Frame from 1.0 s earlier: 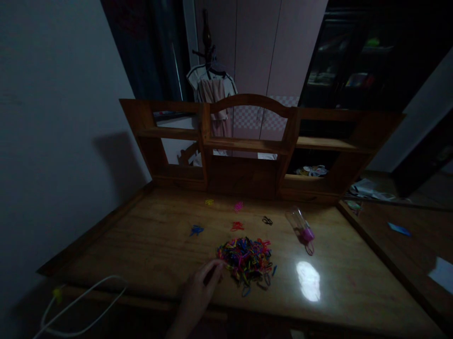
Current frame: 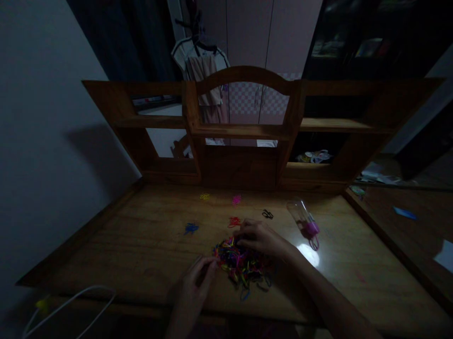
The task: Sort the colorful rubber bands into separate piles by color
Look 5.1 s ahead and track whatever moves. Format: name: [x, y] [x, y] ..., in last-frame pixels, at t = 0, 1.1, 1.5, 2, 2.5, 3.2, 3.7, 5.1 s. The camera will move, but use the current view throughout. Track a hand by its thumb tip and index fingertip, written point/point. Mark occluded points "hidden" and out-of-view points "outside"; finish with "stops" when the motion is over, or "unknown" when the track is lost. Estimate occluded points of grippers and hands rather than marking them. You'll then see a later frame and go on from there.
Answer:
blue rubber band: hidden [234, 241] [208, 230] hidden hidden hidden hidden hidden
black rubber band: hidden hidden hidden hidden hidden hidden [251, 272] [266, 215]
left hand: [215, 264]/[217, 263] [229, 246]/[228, 241] [208, 233]/[208, 232] [189, 236]/[189, 232] [232, 270]/[235, 267] [232, 273]/[237, 273] [238, 275]/[239, 266] [230, 269]/[231, 271]
right hand: [240, 243]/[234, 238] [238, 243]/[237, 242] [242, 231]/[239, 217] [258, 215]/[255, 213] [265, 256]/[261, 256] [262, 278]/[255, 277] [258, 270]/[259, 272] [271, 212]/[273, 215]

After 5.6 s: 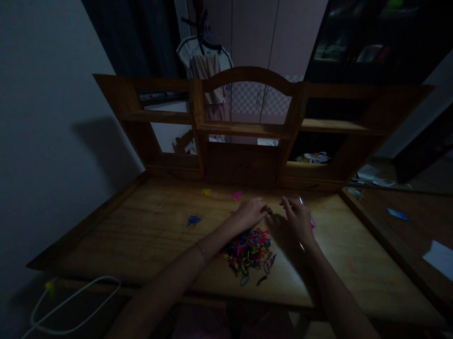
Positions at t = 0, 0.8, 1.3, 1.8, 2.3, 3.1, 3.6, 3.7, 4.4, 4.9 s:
black rubber band: [262, 280] [262, 280] [259, 272] [268, 207] [282, 222] stops
left hand: [268, 212]/[268, 212] [257, 287]/[264, 280] [253, 277]/[255, 282] [269, 206]/[268, 207] [238, 237]/[240, 240] [228, 271]/[232, 271] stops
right hand: [285, 200]/[282, 205] [283, 203]/[279, 209] [280, 274]/[273, 274] [277, 268]/[273, 268] [282, 263]/[278, 251] [273, 246]/[270, 242] [253, 243]/[250, 241] [253, 243]/[250, 241] [257, 236]/[256, 237] [259, 237]/[258, 239]

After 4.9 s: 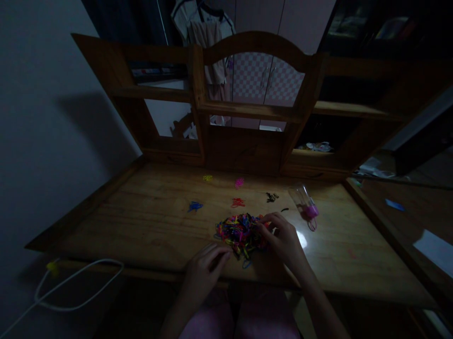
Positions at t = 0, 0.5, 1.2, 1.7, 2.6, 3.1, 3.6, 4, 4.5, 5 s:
black rubber band: hidden hidden [246, 226] [245, 227] [276, 196] hidden hidden hidden hidden hidden
yellow rubber band: hidden hidden hidden hidden [296, 239] [299, 238] [300, 237] [292, 236] [208, 177] hidden
left hand: [228, 255]/[232, 256] [243, 236]/[239, 227] [242, 230]/[242, 231] [241, 226]/[242, 227] [276, 196]/[276, 197] [286, 211]/[287, 211] [285, 198]/[281, 197] [288, 234]/[291, 234] [208, 176]/[210, 175] [222, 246]/[230, 242]
right hand: [262, 224]/[261, 226] [259, 224]/[257, 225] [257, 225]/[256, 226] [258, 225]/[258, 228] [302, 238]/[300, 238] [306, 239]/[302, 238] [306, 240]/[303, 238] [297, 240]/[295, 236] [290, 240]/[285, 244] [267, 233]/[258, 227]

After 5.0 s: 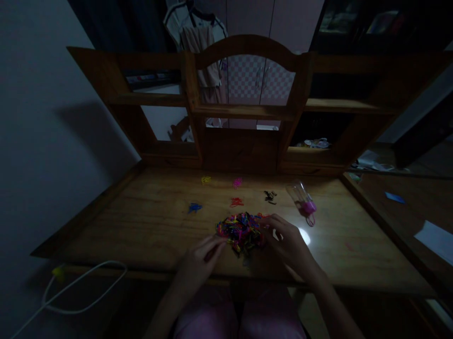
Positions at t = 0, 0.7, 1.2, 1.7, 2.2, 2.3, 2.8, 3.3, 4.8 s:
yellow rubber band: hidden hidden [232, 215] [224, 191] [205, 180] hidden hidden hidden hidden
right hand: [264, 230]/[255, 225] [230, 221]/[228, 222] [236, 213]/[238, 215] [223, 185]/[224, 186] [209, 175]/[208, 173] [217, 181]/[215, 180] [240, 208]/[229, 211] [240, 212]/[234, 215] [236, 211]/[231, 210]

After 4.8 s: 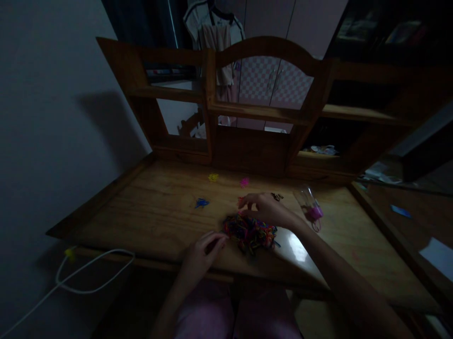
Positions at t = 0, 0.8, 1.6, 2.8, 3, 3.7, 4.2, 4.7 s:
right hand: [245, 209]/[240, 208] [249, 229]/[246, 230] [241, 200]/[241, 200] [260, 260]/[254, 255] [257, 260]/[253, 256] [265, 251]/[257, 248] [255, 252]/[254, 250] [260, 249]/[254, 248]

